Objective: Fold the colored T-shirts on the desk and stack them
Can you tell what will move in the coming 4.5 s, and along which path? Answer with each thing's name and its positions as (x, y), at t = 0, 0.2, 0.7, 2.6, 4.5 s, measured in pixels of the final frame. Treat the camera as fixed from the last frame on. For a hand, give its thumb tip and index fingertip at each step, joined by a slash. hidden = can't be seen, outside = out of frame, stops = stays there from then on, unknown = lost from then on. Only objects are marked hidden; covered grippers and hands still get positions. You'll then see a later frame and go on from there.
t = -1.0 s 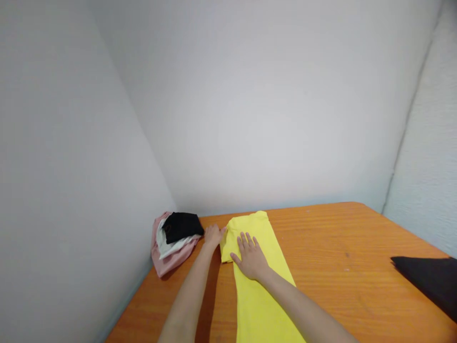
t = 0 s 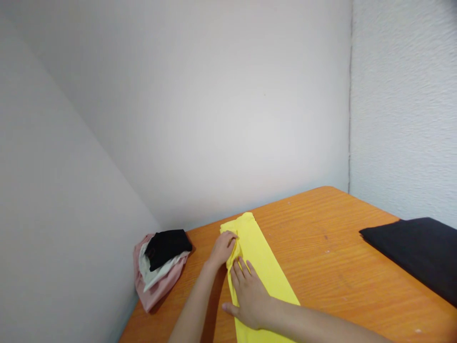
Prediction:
yellow T-shirt: (261, 276) (261, 276) (272, 326) (311, 298) (386, 235)
black T-shirt with heart print: (166, 247) (166, 247) (166, 247) (166, 247) (247, 316)
left hand: (236, 239)/(239, 238) (239, 246)/(240, 238) (241, 248)/(241, 238) (274, 249)/(267, 250) outside/(216, 341)
right hand: (221, 307)/(230, 268) (221, 305)/(230, 269) outside (350, 281)/(347, 272) (312, 303)/(300, 284)

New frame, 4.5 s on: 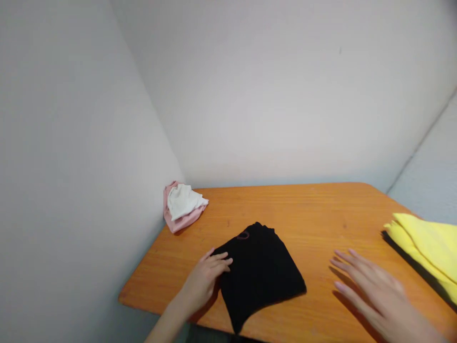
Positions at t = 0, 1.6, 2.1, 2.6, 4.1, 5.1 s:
black T-shirt with heart print: (258, 272) (356, 340) (278, 237) (274, 237) (255, 264) (262, 248)
left hand: (216, 274)/(232, 274) (169, 177)/(175, 167) (264, 250)/(259, 228) (364, 333)/(342, 289) (232, 302)/(234, 293) (233, 204)/(226, 211)
right hand: (332, 289)/(323, 271) (445, 154)/(415, 130) (316, 229)/(308, 216) (316, 199)/(319, 201) (235, 204)/(238, 197) (236, 299)/(239, 256)

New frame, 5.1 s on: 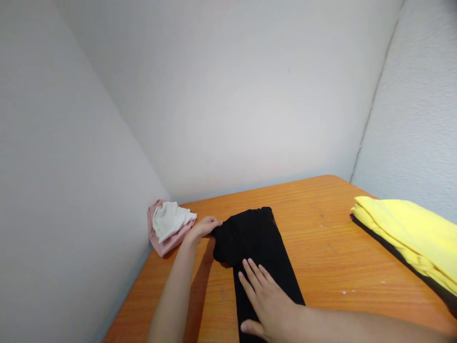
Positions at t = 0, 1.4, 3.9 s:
black T-shirt with heart print: (261, 262) (297, 311) (446, 249)
white T-shirt: (170, 219) (170, 219) (255, 279)
left hand: (226, 221)/(220, 229) (246, 292)/(242, 285) (207, 319)/(230, 297)
right hand: (241, 328)/(239, 276) (302, 277)/(309, 285) unknown

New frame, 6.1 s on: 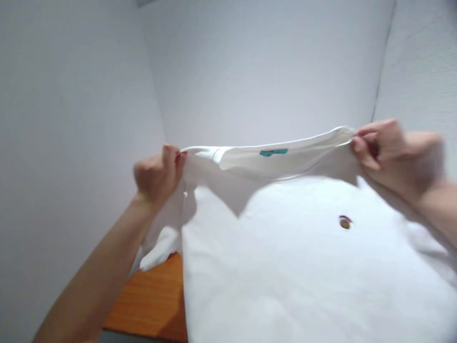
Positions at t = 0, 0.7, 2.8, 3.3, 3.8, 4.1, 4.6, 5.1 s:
white T-shirt: (293, 248) (280, 272) (282, 277) (261, 315) (265, 288) (255, 285) (253, 267) (266, 259)
left hand: (185, 154)/(174, 151) (234, 222)/(228, 217) (414, 306)/(415, 275) unknown
right hand: (340, 138)/(341, 135) (299, 221)/(299, 214) (298, 183)/(297, 181) (209, 206)/(213, 205) (243, 232)/(246, 224) (230, 240)/(239, 226) (231, 236)/(235, 227) (214, 308)/(217, 272)

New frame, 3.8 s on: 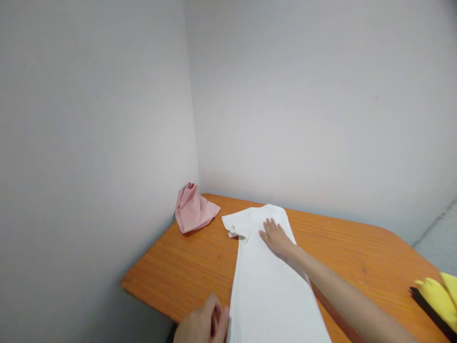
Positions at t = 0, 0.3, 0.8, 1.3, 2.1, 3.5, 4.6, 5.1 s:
white T-shirt: (270, 281) (260, 280) (258, 264) (269, 266) (273, 311) (268, 294) outside outside
left hand: (222, 290)/(222, 300) (227, 220)/(222, 222) (233, 213)/(230, 211) (270, 230)/(267, 223) (222, 337)/(253, 321) (264, 257)/(257, 252) (340, 274)/(331, 259) (221, 222)/(216, 216)
right hand: (260, 233)/(264, 224) (247, 238)/(257, 225) (249, 236)/(253, 227) (231, 292)/(234, 263) outside (335, 313)/(337, 302) outside unknown

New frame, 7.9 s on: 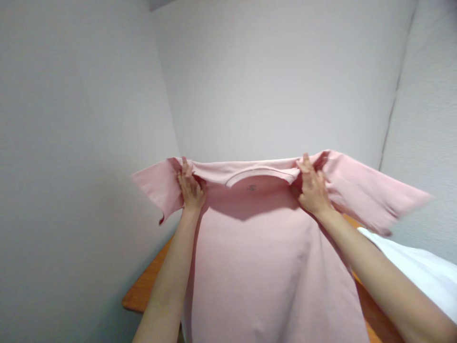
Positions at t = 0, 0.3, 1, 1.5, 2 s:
pink T-shirt: (264, 252) (256, 268) (256, 251) (266, 266) (258, 264)
left hand: (208, 181)/(200, 169) (215, 226)/(213, 222) (212, 222)/(206, 218) (240, 228)/(240, 220) (303, 334)/(302, 300)
right hand: (291, 187)/(296, 167) (281, 229)/(283, 221) (290, 225)/(295, 219) (295, 221)/(303, 217) (303, 250)/(305, 244)

